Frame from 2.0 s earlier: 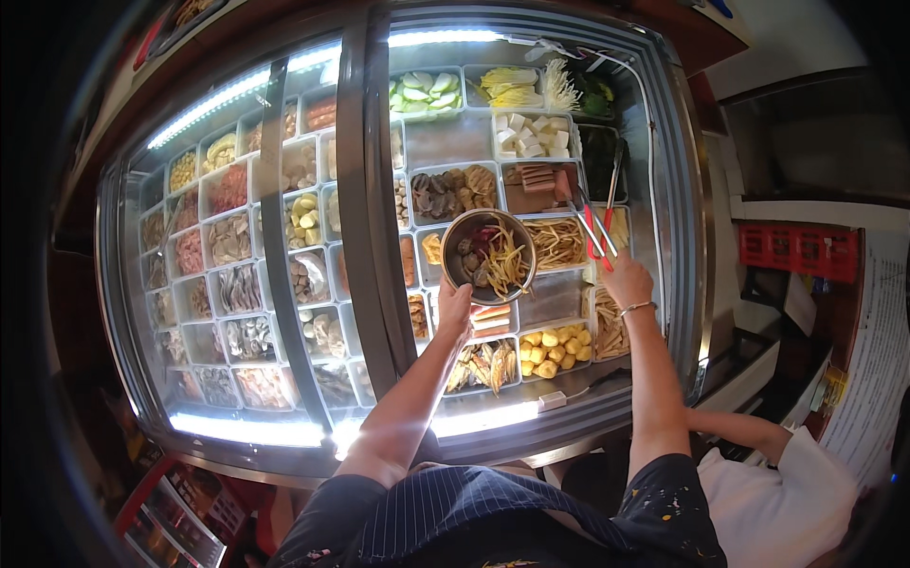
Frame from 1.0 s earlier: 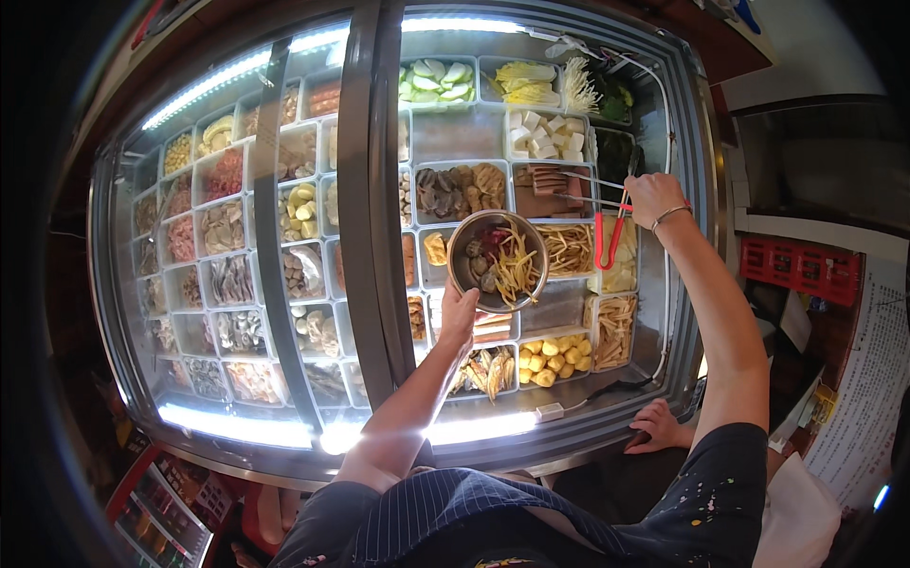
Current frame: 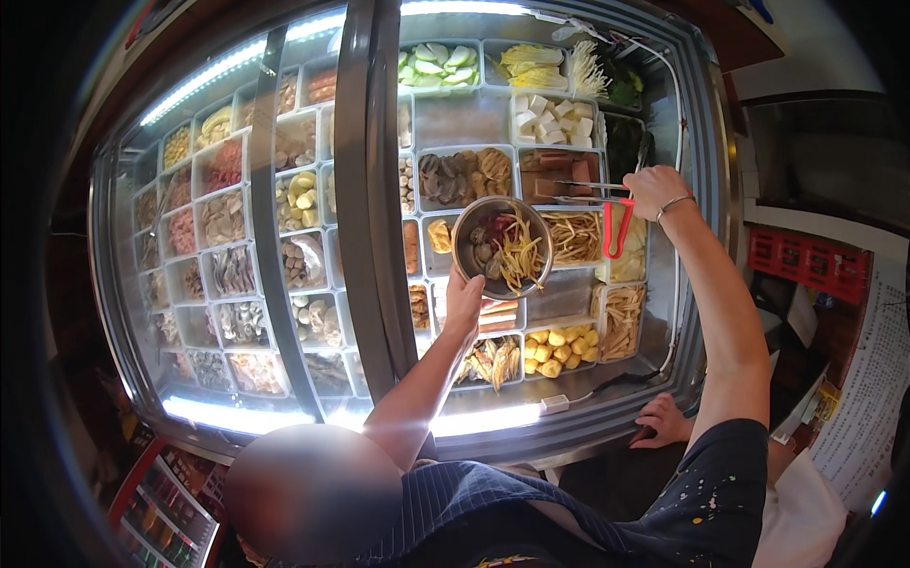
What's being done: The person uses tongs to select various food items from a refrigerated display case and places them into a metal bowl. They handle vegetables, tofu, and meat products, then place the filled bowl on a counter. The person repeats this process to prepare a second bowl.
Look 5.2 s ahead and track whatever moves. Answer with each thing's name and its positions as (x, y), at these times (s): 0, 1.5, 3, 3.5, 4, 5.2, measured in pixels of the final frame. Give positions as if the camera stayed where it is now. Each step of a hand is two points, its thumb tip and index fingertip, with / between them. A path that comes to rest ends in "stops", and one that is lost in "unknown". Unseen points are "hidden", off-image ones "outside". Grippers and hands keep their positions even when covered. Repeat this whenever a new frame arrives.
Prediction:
metal bowl of ingredients: (502, 247) (512, 257) (549, 246) (532, 252) (527, 250) (481, 243)
red-handled metal tongs: (594, 192) (568, 352) (633, 305) (633, 323) (590, 335) (590, 295)
dark red blood tofu slab: (552, 189) (485, 250) (510, 242) (485, 259) (480, 266) hidden
bunch of yellow vegetable strips: (520, 251) (530, 260) (577, 235) (554, 269) (521, 252) (481, 248)
left hand: (483, 278)/(473, 256) (487, 290)/(478, 265) (537, 286)/(528, 265) (523, 297)/(512, 275) (513, 292)/(507, 272) (478, 285)/(471, 270)
right hand: (644, 200)/(638, 193) (594, 409)/(618, 390) (662, 356)/(673, 336) (666, 373)/(677, 347) (624, 379)/(639, 356) (623, 354)/(637, 336)

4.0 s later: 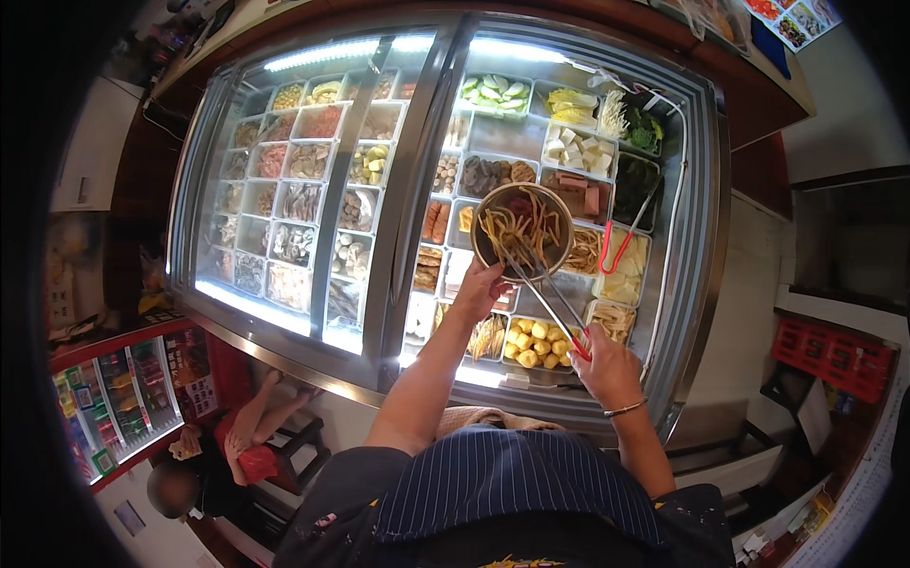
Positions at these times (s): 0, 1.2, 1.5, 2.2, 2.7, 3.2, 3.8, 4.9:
metal bowl of ingredients: (522, 233) (493, 226) (476, 231) (486, 235) (483, 225) (483, 170) (481, 163) (475, 152)
red-handled metal tongs: (550, 302) (562, 275) (563, 315) (584, 314) (582, 249) (551, 141) (509, 121) (509, 108)
bunch of yellow vegetable strips: (518, 233) (492, 230) (472, 233) (482, 241) (481, 229) (481, 175) (477, 167) (472, 157)
left hand: (503, 262)/(503, 248) (481, 257)/(480, 246) (467, 261)/(465, 250) (473, 266)/(470, 257) (471, 257)/(469, 244) (475, 199)/(473, 189) (472, 190)/(472, 183) (463, 180)/(463, 175)
right hand: (573, 353)/(592, 336) (579, 333)/(597, 323) (578, 355)/(592, 351) (598, 360)/(612, 354) (594, 305)/(614, 295) (570, 191)/(592, 185) (528, 134)/(540, 123) (536, 131)/(543, 126)

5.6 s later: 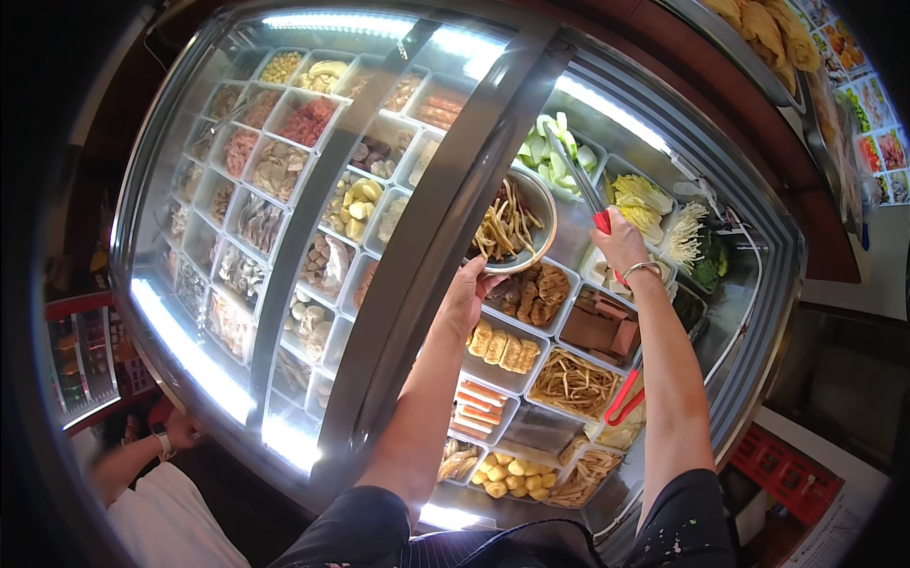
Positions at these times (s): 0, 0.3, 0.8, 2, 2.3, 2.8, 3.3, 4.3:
red-handled metal tongs: (579, 176) (589, 179) (554, 253) (591, 209) (614, 208) (594, 174) (617, 180) (616, 265)
bunch of yellow vegetable strips: (505, 227) (508, 219) (501, 219) (497, 232) (495, 231) (496, 230) (500, 228) (491, 242)
bunch of green gourd slices: (556, 133) (560, 125) (537, 193) (527, 205) (527, 208) (528, 205) (535, 205) (537, 245)
few pale green gourd slices: hidden hidden hidden hidden (566, 160) (556, 149) (587, 137) (523, 212)
right hand: (596, 228)/(608, 224) (606, 240)/(620, 235) (562, 314)/(584, 303) (605, 244)/(621, 227) (640, 252)/(654, 231) (634, 207)/(635, 198) (631, 240)/(642, 233) (603, 309)/(606, 307)

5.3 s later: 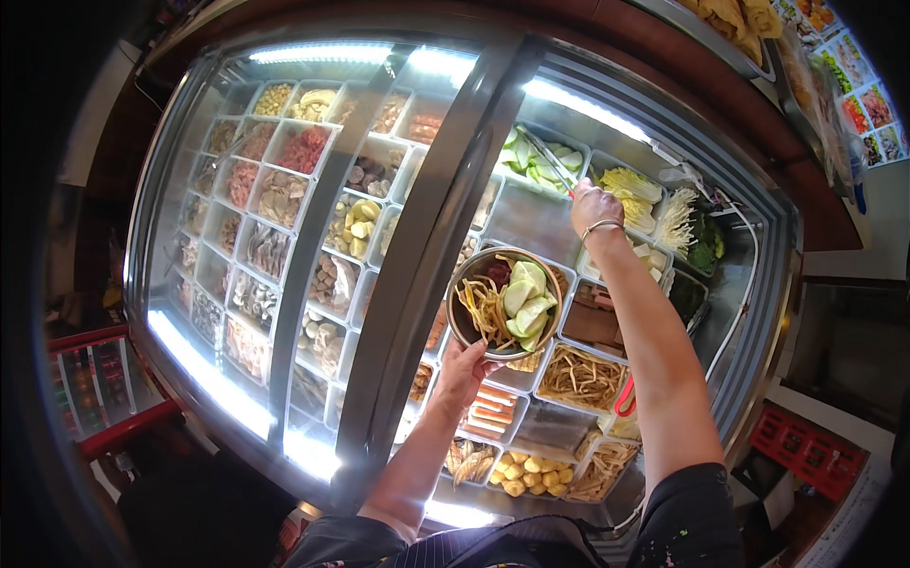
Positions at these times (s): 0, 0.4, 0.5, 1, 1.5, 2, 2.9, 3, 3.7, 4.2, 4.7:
metal bowl of ingredients: (503, 302) (509, 287) (514, 292) (509, 388) (397, 503) (380, 554) outside outside outside outside outside
red-handled metal tongs: (552, 162) (609, 223) (621, 287) (620, 442) (478, 563) outside outside outside outside outside outside
bunch of yellow vegetable strips: (483, 308) (488, 294) (493, 299) (483, 394) (376, 506) (366, 556) outside outside outside outside outside
bunch of green gourd slices: (529, 319) (536, 305) (542, 310) (544, 412) (443, 514) (419, 564) outside outside outside outside outside
few pale green gourd slices: (525, 285) (531, 270) (536, 274) (536, 371) (421, 465) (394, 525) outside outside outside outside outside
single green gourd slice: (523, 146) (568, 152) (580, 200) (509, 350) (371, 481) (355, 541) outside outside outside outside outside
left hand: (483, 340)/(481, 321) (489, 326)/(487, 308) (492, 331)/(491, 312) (476, 434)/(473, 397) (399, 536)/(387, 506) outside/(370, 550) outside outside outside outside outside
right hand: (583, 198)/(587, 195) (627, 291)/(641, 278) (637, 359)/(652, 345) (639, 520)/(664, 493) outside outside outside outside outside outside outside

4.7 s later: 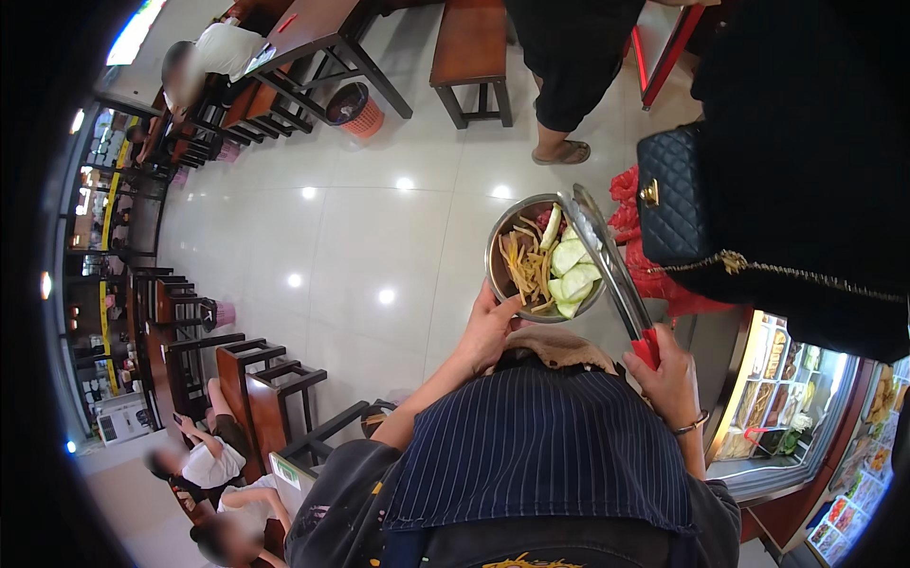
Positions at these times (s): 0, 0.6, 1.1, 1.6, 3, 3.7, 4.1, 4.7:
metal bowl of ingredients: (546, 258) (553, 192) (554, 150) (549, 120) (573, 96) (609, 54) (634, 36) outside
red-handled metal tongs: (614, 273) (602, 208) (612, 154) (591, 136) (641, 85) (659, 24) (674, 14) outside
bunch of yellow vegetable strips: (526, 266) (531, 197) (533, 152) (531, 116) (552, 89) (590, 49) (614, 32) outside
bunch of green gourd slices: (573, 284) (575, 216) (576, 173) (560, 144) (587, 123) (623, 75) (647, 53) outside
few pale green gourd slices: (570, 254) (569, 190) (574, 147) (570, 123) (600, 98) (631, 56) (653, 35) outside
single green gourd slice: (550, 226) (552, 167) (558, 124) (566, 99) (587, 74) (620, 37) (638, 18) outside
left hand: (521, 297)/(516, 269) (525, 224)/(522, 206) (526, 173)/(528, 163) (512, 128)/(524, 122) (534, 106)/(547, 98) (577, 58)/(586, 56) (602, 41)/(607, 39) outside
right hand: (629, 355)/(650, 335) (624, 280)/(642, 261) (621, 221)/(640, 212) (564, 192)/(584, 201) (604, 135)/(616, 150) (633, 53)/(641, 62) (647, 37)/(649, 44) (728, 18)/(727, 25)

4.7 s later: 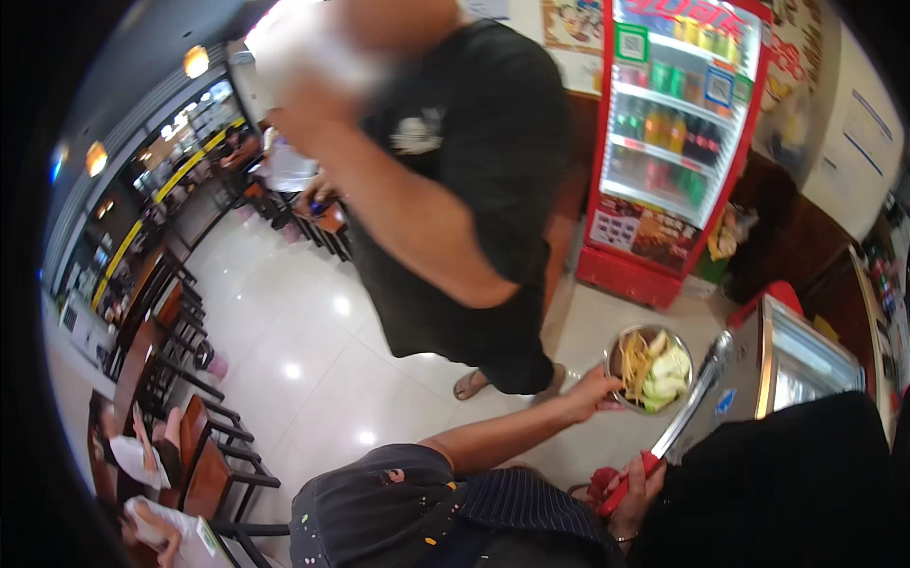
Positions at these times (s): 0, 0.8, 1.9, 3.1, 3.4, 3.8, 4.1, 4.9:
metal bowl of ingredients: (648, 368) (633, 325) (711, 322) (788, 405) (834, 401) (875, 413) (884, 442) hidden
red-handled metal tongs: (680, 416) (688, 425) (682, 415) (703, 404) (736, 412) (780, 425) (802, 432) (801, 435)
bunch of yellow vegetable strips: (634, 364) (608, 318) (711, 309) (796, 398) (836, 397) (874, 409) (883, 438) hidden
bunch of green gourd slices: (664, 386) (631, 335) (713, 334) (780, 409) (823, 414) (867, 427) (878, 454) hidden
few pale green gourd slices: (673, 364) (638, 316) (726, 329) (781, 421) (831, 420) (873, 427) hidden hidden
single green gourd slice: (657, 344) (626, 301) (727, 313) (824, 394) (840, 412) (878, 419) hidden hidden
left hand: (623, 381)/(626, 365) (599, 338)/(601, 320) (699, 315)/(712, 311) (790, 384)/(794, 397) (832, 386)/(835, 396) (870, 403)/(872, 409) (881, 435)/(880, 438) (871, 469)/(872, 472)
right hand: (637, 459)/(645, 448) (653, 452)/(656, 456) (659, 402)/(659, 410) (702, 370)/(694, 376) (737, 380)/(728, 388) (781, 392)/(775, 396) (805, 395)/(800, 399) (808, 401)/(802, 403)

